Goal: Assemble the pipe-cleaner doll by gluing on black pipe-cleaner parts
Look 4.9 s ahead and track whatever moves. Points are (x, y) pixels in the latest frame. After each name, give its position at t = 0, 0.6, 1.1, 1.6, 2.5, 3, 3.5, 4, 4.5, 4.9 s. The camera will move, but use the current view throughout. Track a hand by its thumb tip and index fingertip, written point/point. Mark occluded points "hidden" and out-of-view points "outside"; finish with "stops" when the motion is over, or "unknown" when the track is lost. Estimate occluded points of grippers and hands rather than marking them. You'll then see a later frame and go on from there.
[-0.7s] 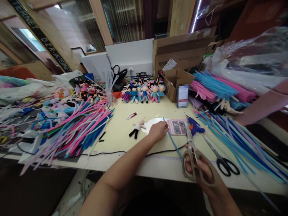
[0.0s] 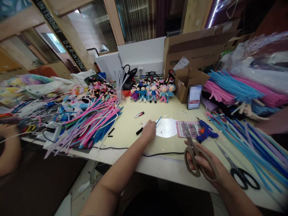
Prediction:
beige-handled scissors: (194, 150) (174, 121) (172, 126) (169, 130) (168, 129) (169, 129) (170, 130) (170, 129) (168, 130) (167, 131)
long blue pipe cleaner: (152, 127) (148, 122) (143, 122) (142, 122) (143, 124) stops
left hand: (154, 127)/(156, 125) (154, 118)/(155, 119) (154, 115)/(158, 114) (156, 116)/(158, 116) (157, 117)/(159, 117) (156, 118)/(159, 117) (157, 118)/(160, 117) (156, 120)/(161, 117) (155, 118)/(159, 117) (154, 120)/(158, 119)
right hand: (194, 155)/(186, 142) (172, 125)/(170, 118) (169, 127)/(168, 126) (166, 130)/(166, 130) (165, 129)/(165, 129) (165, 128)/(165, 128) (165, 129)/(166, 129) (166, 129)/(166, 128) (165, 131)/(165, 128) (164, 131)/(164, 130)

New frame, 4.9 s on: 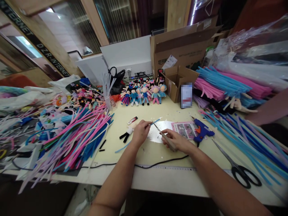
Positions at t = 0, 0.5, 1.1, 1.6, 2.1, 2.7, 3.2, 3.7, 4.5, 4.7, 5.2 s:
long blue pipe cleaner: (136, 136) (136, 137) (138, 135) (143, 131) (143, 131) (143, 131) (143, 131) (140, 133) (135, 139) (136, 139) (141, 134)
doll with white top and black legs: (129, 132) (129, 132) (129, 132) (130, 129) (133, 122) (136, 122) (139, 126) (135, 128) stops
left hand: (149, 126)/(153, 124) (149, 126)/(153, 124) (150, 127)/(153, 125) (133, 132)/(128, 129) (137, 124)/(132, 121) (138, 122)/(136, 121) (139, 125)/(139, 121) (150, 126)/(151, 124) (150, 127)/(152, 127) stops

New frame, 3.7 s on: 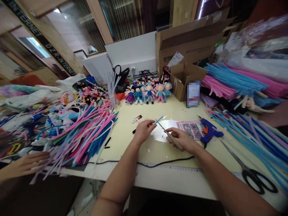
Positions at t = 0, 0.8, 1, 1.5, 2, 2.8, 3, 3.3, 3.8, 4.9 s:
long blue pipe cleaner: (145, 131) (140, 138) (140, 137) (145, 132) (147, 132) (143, 133) (143, 133) (144, 134) (155, 127) (157, 127)
left hand: (155, 124)/(155, 123) (155, 125)/(157, 126) (155, 125)/(157, 126) (154, 126)/(156, 126) (152, 128)/(154, 131) (150, 126)/(151, 128) (150, 126)/(151, 127) (151, 127)/(153, 126) (156, 127)/(158, 126) (158, 128)/(159, 127)
right hand: (166, 137)/(165, 133) (164, 138)/(164, 135) (164, 138)/(164, 136) (166, 136)/(166, 135) (167, 134)/(169, 135) (170, 132)/(169, 135) (169, 133)/(169, 137) (166, 137)/(167, 139) (166, 136)/(167, 137) (167, 136)/(166, 137)

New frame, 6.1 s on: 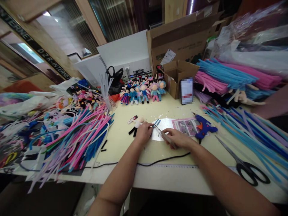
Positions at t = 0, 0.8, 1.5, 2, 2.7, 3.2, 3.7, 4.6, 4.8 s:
beige-handled scissors: (164, 136) (163, 135) (164, 135) (164, 135) (163, 135) (163, 135) (170, 132) (181, 122) (177, 125)
long blue pipe cleaner: (152, 126) (153, 126) (153, 126) (154, 126) (153, 126) (151, 126) (151, 125) (158, 130) (160, 131)
left hand: (151, 127)/(154, 125) (152, 128)/(154, 125) (151, 129)/(155, 125) (151, 129)/(155, 125) (151, 128)/(155, 125) (151, 128)/(154, 125) (150, 128)/(153, 124) (163, 129)/(160, 126) (158, 133)/(157, 130)
right hand: (161, 136)/(161, 136) (162, 135)/(161, 135) (163, 134)/(161, 135) (164, 134)/(162, 136) (161, 135)/(162, 136) (163, 134)/(162, 135) (169, 133)/(168, 131) (179, 125)/(181, 122) (178, 125)/(182, 125)

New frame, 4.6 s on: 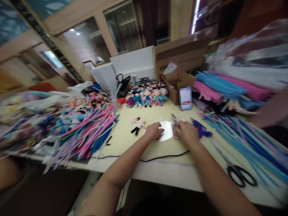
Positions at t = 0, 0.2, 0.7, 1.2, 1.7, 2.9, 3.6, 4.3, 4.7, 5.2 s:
beige-handled scissors: (176, 124) (170, 128) (166, 130) (166, 130) (167, 128) (173, 122) stops
long blue pipe cleaner: (157, 132) (159, 133) (147, 142) stops
doll with white top and black legs: (139, 125) (139, 125) (139, 125) (139, 125) (139, 125) (139, 125) (139, 125) (139, 125) (147, 123) (153, 124)
short black pipe-cleaner piece: (109, 140) (109, 140) (109, 140) (110, 140) (110, 140) (146, 126) (152, 129) (160, 127) (161, 127) (168, 122)
left hand: (162, 130)/(160, 127) (157, 133)/(156, 130) (121, 142)/(124, 142) (108, 142)/(109, 142) (107, 141)/(109, 141) (145, 127)/(144, 124) (153, 129)/(150, 129) (138, 131)/(136, 130) (147, 128)/(146, 121) (157, 128)/(159, 122)
right hand: (176, 127)/(178, 125) (175, 128)/(179, 128) (175, 128)/(180, 129) (176, 128)/(180, 126) (176, 128)/(179, 126) (178, 102)/(184, 93) (151, 127)/(153, 127) (160, 123)/(162, 123) (160, 122)/(161, 121) (168, 116)/(169, 116)

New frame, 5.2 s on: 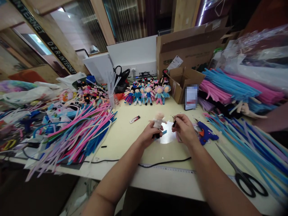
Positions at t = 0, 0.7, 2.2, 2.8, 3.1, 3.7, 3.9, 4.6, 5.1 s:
doll with white top and black legs: (158, 125) (156, 129) (158, 130) (159, 132) (159, 132) (159, 133) (159, 133) (157, 135) (157, 135)
short black pipe-cleaner piece: (174, 124) (161, 126) (164, 123) (164, 125) (165, 126) (165, 126) (165, 126) (162, 127) (162, 127)
left hand: (163, 131)/(164, 124) (163, 132)/(162, 130) (162, 127)/(162, 139) (164, 135)/(162, 141) (164, 136)/(162, 142) (164, 139)/(163, 143) (165, 141)/(164, 144) (162, 127)/(163, 129) (161, 126)/(163, 128)
right hand: (176, 118)/(176, 117) (163, 125)/(163, 128) (165, 130)/(163, 118) (165, 131)/(163, 120) (165, 132)/(162, 121) (165, 131)/(163, 121) (165, 131)/(162, 121) (163, 131)/(160, 124) (163, 131)/(160, 123)

